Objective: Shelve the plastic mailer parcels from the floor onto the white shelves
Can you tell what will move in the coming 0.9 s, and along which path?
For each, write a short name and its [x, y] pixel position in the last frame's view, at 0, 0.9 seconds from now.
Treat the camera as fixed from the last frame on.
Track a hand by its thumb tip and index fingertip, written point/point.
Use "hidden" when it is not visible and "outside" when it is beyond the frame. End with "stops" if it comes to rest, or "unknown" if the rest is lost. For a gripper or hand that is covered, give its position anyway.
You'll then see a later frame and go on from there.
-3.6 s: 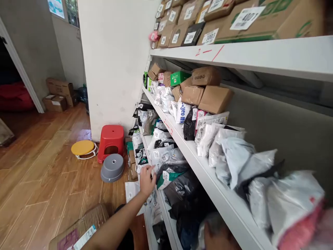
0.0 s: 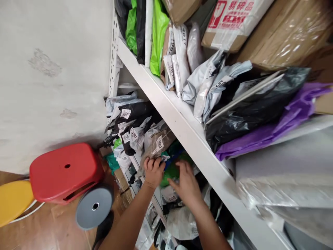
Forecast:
left hand: [163, 165]/[166, 164] [180, 183]/[175, 167]
right hand: [169, 177]/[172, 164] outside/[206, 235]

